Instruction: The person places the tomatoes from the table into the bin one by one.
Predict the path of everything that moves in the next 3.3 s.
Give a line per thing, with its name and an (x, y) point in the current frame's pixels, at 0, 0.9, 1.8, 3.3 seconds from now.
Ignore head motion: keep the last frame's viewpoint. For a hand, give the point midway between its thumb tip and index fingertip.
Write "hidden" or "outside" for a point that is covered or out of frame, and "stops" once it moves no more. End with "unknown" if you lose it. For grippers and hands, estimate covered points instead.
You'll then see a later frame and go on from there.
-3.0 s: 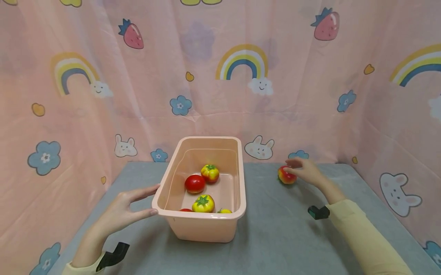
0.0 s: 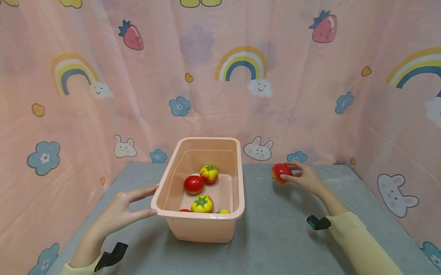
red tomato with yellow-green top: (281, 173) (279, 172) (277, 171) (269, 166)
right hand: (289, 169) (287, 168) (285, 167) (277, 163)

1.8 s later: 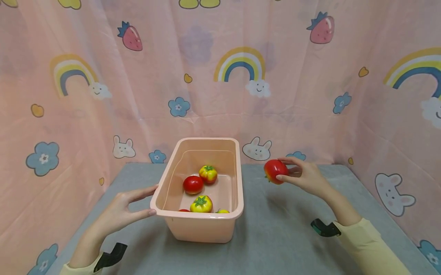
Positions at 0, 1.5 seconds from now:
red tomato with yellow-green top: (276, 171) (267, 165)
right hand: (283, 167) (275, 163)

